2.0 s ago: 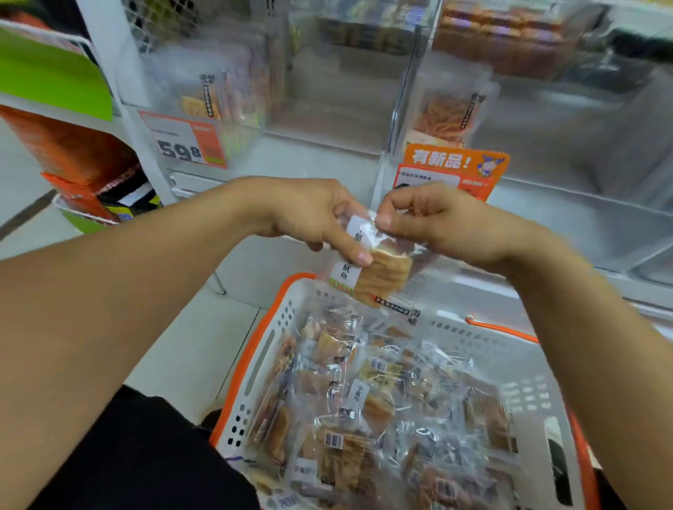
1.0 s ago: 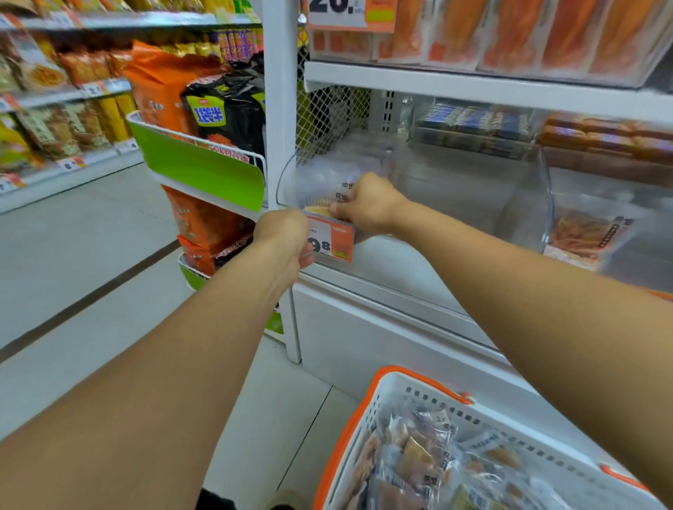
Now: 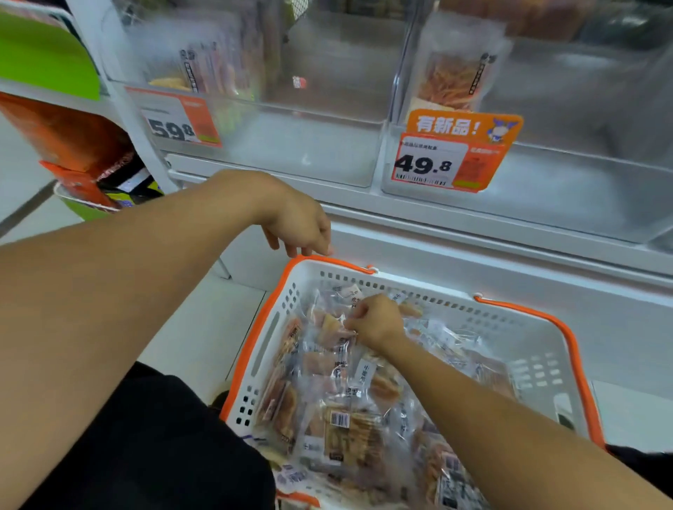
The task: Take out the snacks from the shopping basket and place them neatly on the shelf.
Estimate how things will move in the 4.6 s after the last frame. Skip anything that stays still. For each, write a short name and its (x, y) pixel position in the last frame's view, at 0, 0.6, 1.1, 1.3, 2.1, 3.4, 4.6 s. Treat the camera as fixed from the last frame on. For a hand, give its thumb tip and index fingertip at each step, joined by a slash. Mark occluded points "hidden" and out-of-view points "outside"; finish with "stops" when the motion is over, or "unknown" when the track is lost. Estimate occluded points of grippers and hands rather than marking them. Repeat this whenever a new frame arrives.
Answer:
clear snack packet with white label: (336, 326) (345, 177) (329, 103) (232, 15) (164, 67) (168, 75) (168, 75)
clear snack packet with white label: hidden hidden hidden hidden hidden (526, 199) outside
left hand: (333, 248)/(328, 249) (340, 240)/(362, 202) (281, 122)/(279, 90) (137, 81)/(138, 58) (159, 112)/(169, 103) (468, 264)/(492, 202) (89, 70)/(84, 42)
right hand: (347, 322)/(351, 319) (380, 153)/(368, 151) (343, 130)/(339, 110) (259, 24)/(254, 1) (195, 53)/(211, 51) (563, 194)/(552, 186) outside

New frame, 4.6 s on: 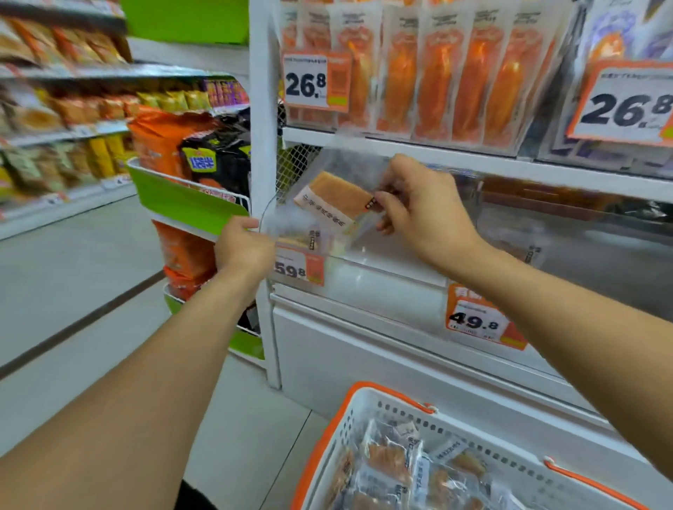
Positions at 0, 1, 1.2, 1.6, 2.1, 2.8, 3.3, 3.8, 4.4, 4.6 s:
clear snack packet with white label: (336, 198) (303, 229) (309, 234) (303, 235) (307, 235) (288, 228) stops
clear snack packet with white label: hidden hidden hidden hidden hidden outside (481, 462) (433, 292) (366, 259) (366, 242)
left hand: (259, 239)/(260, 221) (282, 256)/(289, 197) (290, 258)/(293, 215) (292, 257)/(291, 211) (285, 253)/(287, 233) (424, 430)/(412, 419) (431, 459)/(445, 390) (443, 324)/(443, 328) (374, 296)/(381, 286) (375, 292)/(374, 268)
right hand: (383, 193)/(388, 191) (324, 245)/(327, 250) (331, 232)/(317, 240) (316, 248)/(302, 254) (322, 262)/(317, 279) (475, 508)/(470, 476) (489, 478)/(486, 474) (531, 267)/(451, 314) (420, 286)/(416, 265) (378, 262)/(388, 266)

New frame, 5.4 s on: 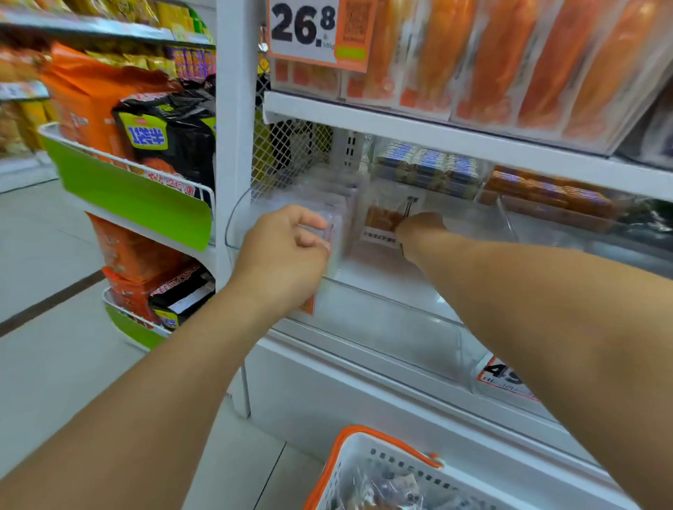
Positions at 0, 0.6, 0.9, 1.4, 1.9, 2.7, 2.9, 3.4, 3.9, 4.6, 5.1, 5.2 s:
clear snack packet with white label: outside outside outside outside outside (389, 224) stops
left hand: (320, 241)/(329, 229) (362, 249)/(354, 241) (390, 313)/(355, 318) (440, 491)/(417, 474) outside/(475, 473) (349, 269)/(339, 265) (354, 265)/(345, 262) (374, 273)/(363, 272) (436, 434)/(404, 429) outside outside/(514, 484) outside/(558, 442)
right hand: (404, 236)/(404, 231) (403, 235)/(409, 226) (399, 254)/(409, 241) outside outside (393, 234)/(394, 234) (393, 229)/(401, 229) (393, 239)/(403, 237) (434, 351)/(489, 363) outside outside (616, 497)/(594, 452)

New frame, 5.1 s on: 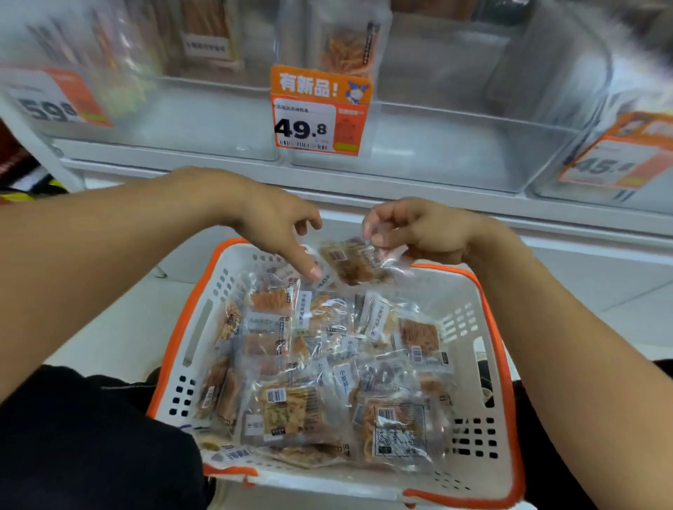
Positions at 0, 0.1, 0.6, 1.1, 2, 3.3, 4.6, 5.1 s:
clear snack packet with white label: (355, 263) (338, 224) (261, 156) outside (183, 13) (186, 28) hidden hidden
clear snack packet with white label: (269, 302) (269, 302) (269, 302) (269, 302) (269, 302) (269, 302) (179, 8) (176, 10)
left hand: (319, 275)/(324, 223) (320, 261)/(340, 176) (263, 136)/(281, 135) (86, 38)/(93, 43) (112, 45)/(109, 65) (267, 256)/(259, 252) (103, 49)/(89, 47) (124, 52)/(111, 53)
right hand: (375, 246)/(365, 238) (361, 192)/(347, 165) (311, 114)/(310, 120) outside/(203, 9) (206, 39)/(217, 34) (284, 297)/(292, 301) (179, 5)/outside unknown

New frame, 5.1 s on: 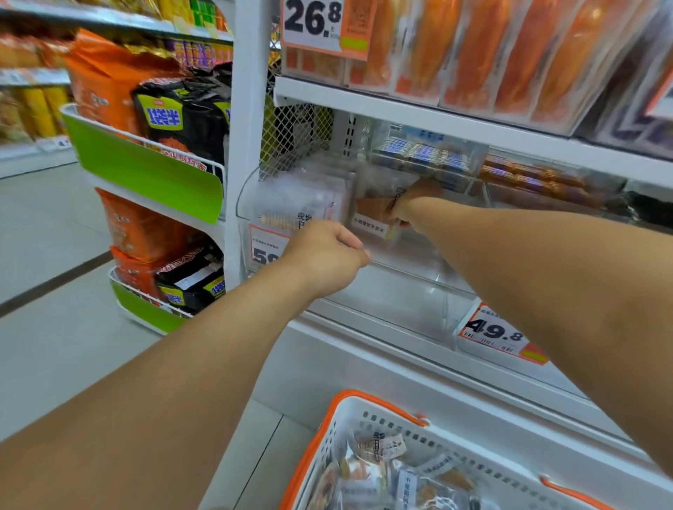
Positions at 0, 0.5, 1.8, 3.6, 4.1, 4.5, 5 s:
clear snack packet with white label: (386, 209) (380, 208) (435, 245) hidden hidden hidden hidden
clear snack packet with white label: hidden hidden (452, 418) (376, 209) (380, 218) stops
clear snack packet with white label: hidden hidden hidden hidden hidden outside (514, 501)
left hand: (371, 250)/(364, 251) (383, 259)/(370, 267) (460, 464)/(447, 402) (374, 244)/(355, 253) (451, 509)/(430, 488) outside outside/(497, 447)

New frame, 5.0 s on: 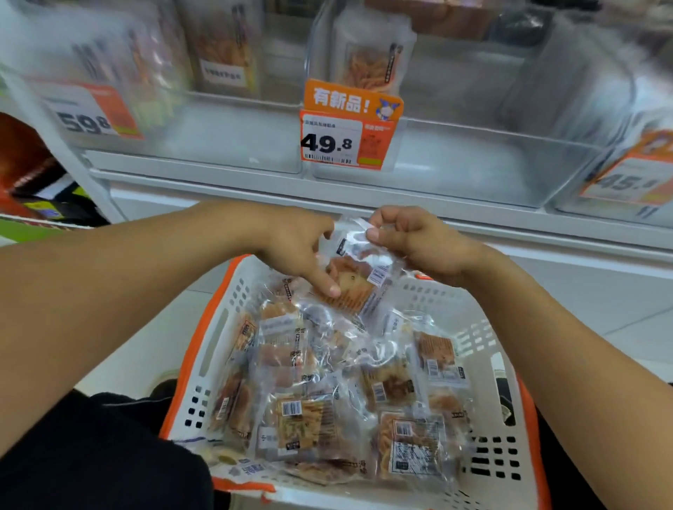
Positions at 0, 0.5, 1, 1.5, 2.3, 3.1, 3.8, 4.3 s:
clear snack packet with white label: (352, 279) (271, 156) (205, 64) (210, 21) (226, 50) outside (185, 9) (214, 40)
left hand: (339, 291)/(344, 247) (252, 154)/(247, 139) (187, 125)/(165, 14) (151, 66)/(136, 62) (144, 78)/(147, 67) (144, 2)/outside (91, 5)/outside (85, 38)/(86, 14)
right hand: (367, 235)/(372, 241) (350, 99)/(316, 143) (242, 71)/(235, 24) (218, 6)/outside (229, 28)/outside outside outside (216, 38)/(234, 27)

